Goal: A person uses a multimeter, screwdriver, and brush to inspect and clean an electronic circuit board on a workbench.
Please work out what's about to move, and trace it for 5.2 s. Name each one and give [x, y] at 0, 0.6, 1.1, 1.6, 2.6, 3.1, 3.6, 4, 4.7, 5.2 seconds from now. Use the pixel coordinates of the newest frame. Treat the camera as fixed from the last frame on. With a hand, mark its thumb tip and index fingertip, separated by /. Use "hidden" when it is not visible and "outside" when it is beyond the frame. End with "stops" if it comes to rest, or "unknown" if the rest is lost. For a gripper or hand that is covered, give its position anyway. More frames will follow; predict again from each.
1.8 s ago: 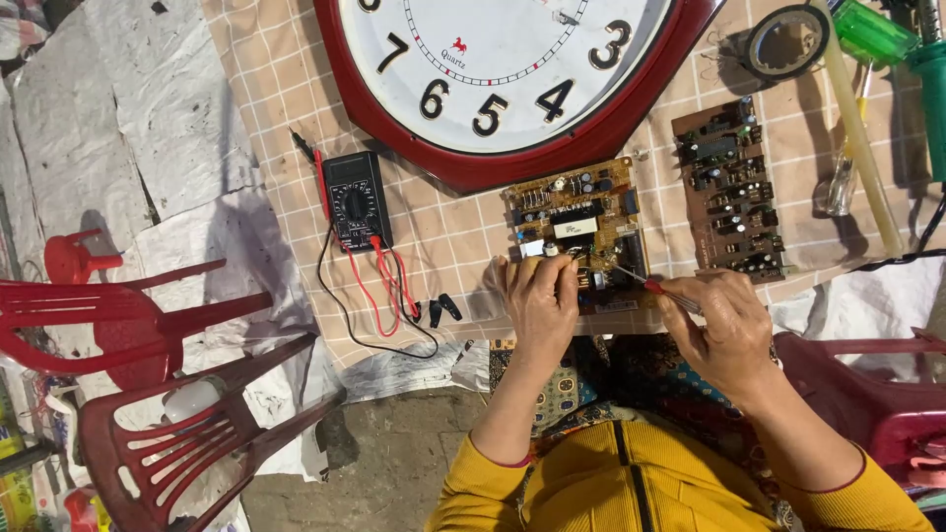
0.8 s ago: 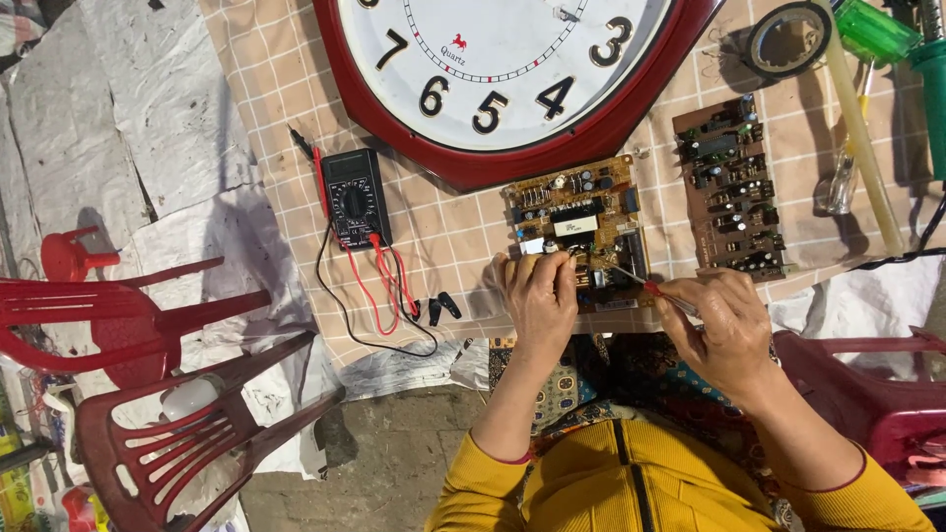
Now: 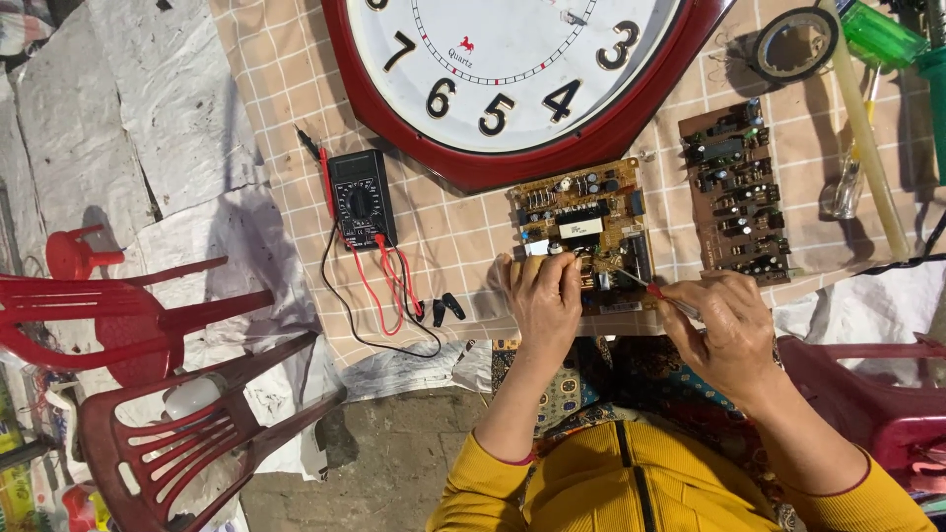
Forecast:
right hand: [663, 298]/[673, 292] [665, 300]/[671, 295] [667, 301]/[673, 292] [662, 302]/[670, 295] [659, 299]/[667, 293] [659, 301]/[667, 292] [646, 314]/[640, 299] [648, 319]/[632, 309] [658, 322]/[655, 304] [651, 321]/[648, 302]

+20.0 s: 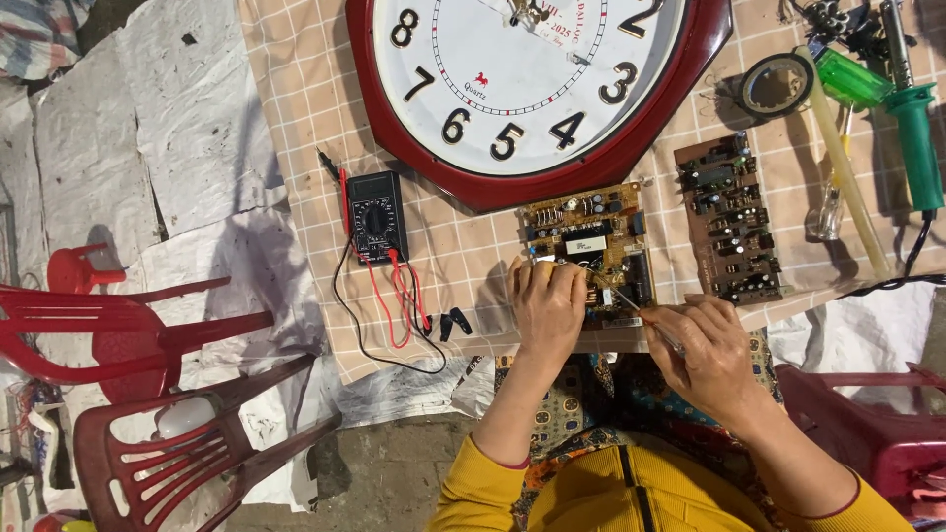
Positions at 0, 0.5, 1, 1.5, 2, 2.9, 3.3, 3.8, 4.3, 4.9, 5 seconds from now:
right hand: [648, 325]/[643, 313] [652, 319]/[650, 311] [666, 319]/[662, 310] [659, 321]/[657, 311] [653, 321]/[648, 311] [646, 324]/[644, 312] [647, 322]/[644, 313] [650, 321]/[643, 312] [650, 321]/[642, 312] [653, 314]/[654, 307] [658, 320]/[657, 312]

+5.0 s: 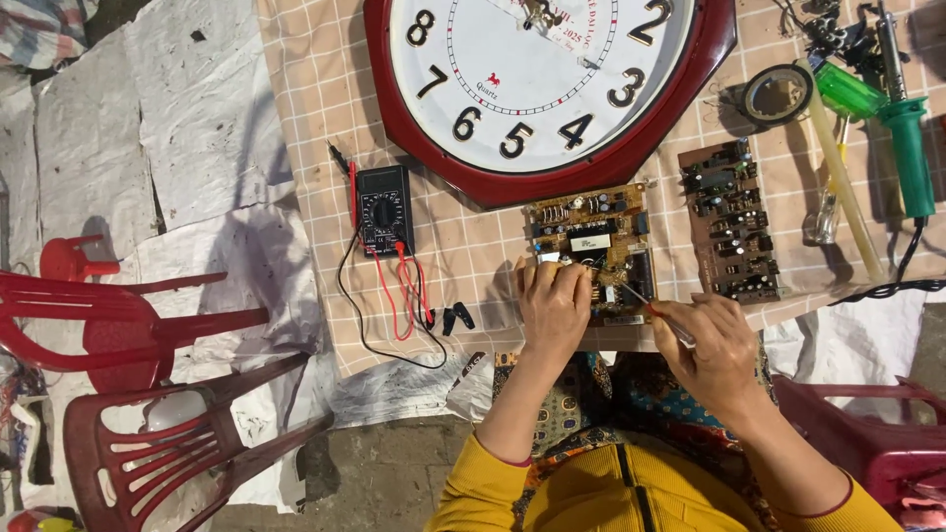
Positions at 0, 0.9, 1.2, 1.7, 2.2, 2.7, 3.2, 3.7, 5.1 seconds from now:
left hand: [587, 271]/[580, 275] [584, 271]/[579, 275] [584, 273]/[578, 277] [583, 278]/[581, 286] [583, 281]/[585, 286] [583, 284]/[580, 289] [581, 286]/[581, 291] [576, 287]/[578, 295] [588, 281]/[583, 285]

